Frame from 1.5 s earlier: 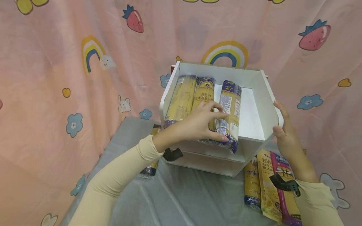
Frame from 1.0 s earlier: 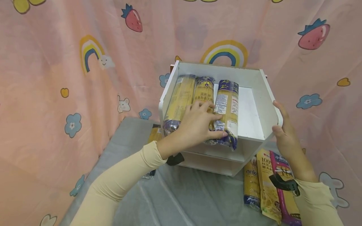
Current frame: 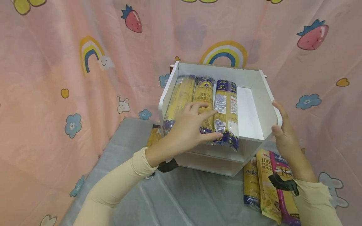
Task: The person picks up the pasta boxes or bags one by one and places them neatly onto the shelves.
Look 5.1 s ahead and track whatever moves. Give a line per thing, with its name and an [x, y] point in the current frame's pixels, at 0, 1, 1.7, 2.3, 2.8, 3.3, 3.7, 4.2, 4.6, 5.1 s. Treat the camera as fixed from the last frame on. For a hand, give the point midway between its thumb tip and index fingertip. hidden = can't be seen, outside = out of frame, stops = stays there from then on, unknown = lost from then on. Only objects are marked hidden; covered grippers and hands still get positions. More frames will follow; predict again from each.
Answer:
clear spaghetti pack with dark ends: [154, 139] [154, 139] [152, 150] [152, 150] [151, 149] [147, 139] [143, 118] [144, 85] [175, 75] [220, 89]
left hand: [224, 123] [153, 134] [158, 151] [158, 152] [157, 148] [152, 137] [146, 116] [147, 84] [176, 73] [224, 83]

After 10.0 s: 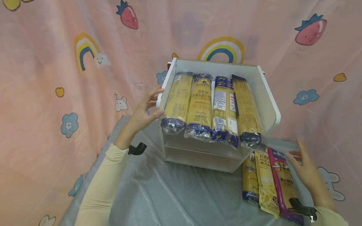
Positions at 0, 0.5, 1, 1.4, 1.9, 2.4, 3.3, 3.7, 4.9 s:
magenta spaghetti bag: [285, 184] [285, 184] [284, 183] [284, 182] [285, 183] [287, 184] [300, 160] [306, 146] [301, 108]
right hand: [295, 146] [290, 163] [288, 174] [285, 176] [287, 176] [290, 176] [306, 154] [311, 142] [309, 108]

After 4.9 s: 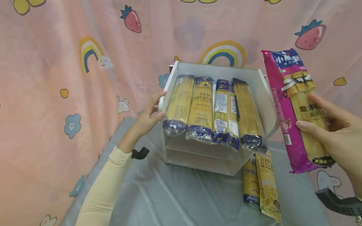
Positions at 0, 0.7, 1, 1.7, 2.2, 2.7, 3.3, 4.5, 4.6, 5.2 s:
magenta spaghetti bag: [299, 109] [262, 127] [243, 146] [211, 179] [205, 184] [213, 178] [210, 174] [201, 164] [201, 165] [198, 157]
right hand: [309, 111] [275, 125] [256, 144] [222, 182] [210, 184] [215, 171] [212, 170] [206, 173] [206, 174] [203, 167]

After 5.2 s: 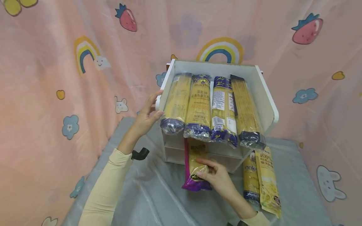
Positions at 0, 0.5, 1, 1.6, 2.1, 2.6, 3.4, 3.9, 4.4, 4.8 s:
magenta spaghetti bag: [197, 156] [194, 155] [190, 152] [184, 149] stops
right hand: [201, 165] [199, 170] [194, 166] [188, 159] [188, 159] [206, 165] [270, 167] [274, 177] stops

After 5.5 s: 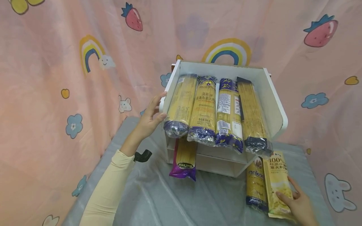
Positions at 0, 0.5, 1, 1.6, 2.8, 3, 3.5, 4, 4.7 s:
pale yellow spaghetti bag: [279, 185] [299, 167] [319, 143] [321, 113] [238, 141] [237, 141] [215, 155] [207, 169] [216, 171]
left hand: [171, 102] [172, 103] [171, 102] [172, 102] [171, 102] [183, 94] stops
right hand: [286, 181] [308, 167] [332, 145] [339, 114] [262, 144] [263, 147] [242, 164] [229, 178] [232, 176]

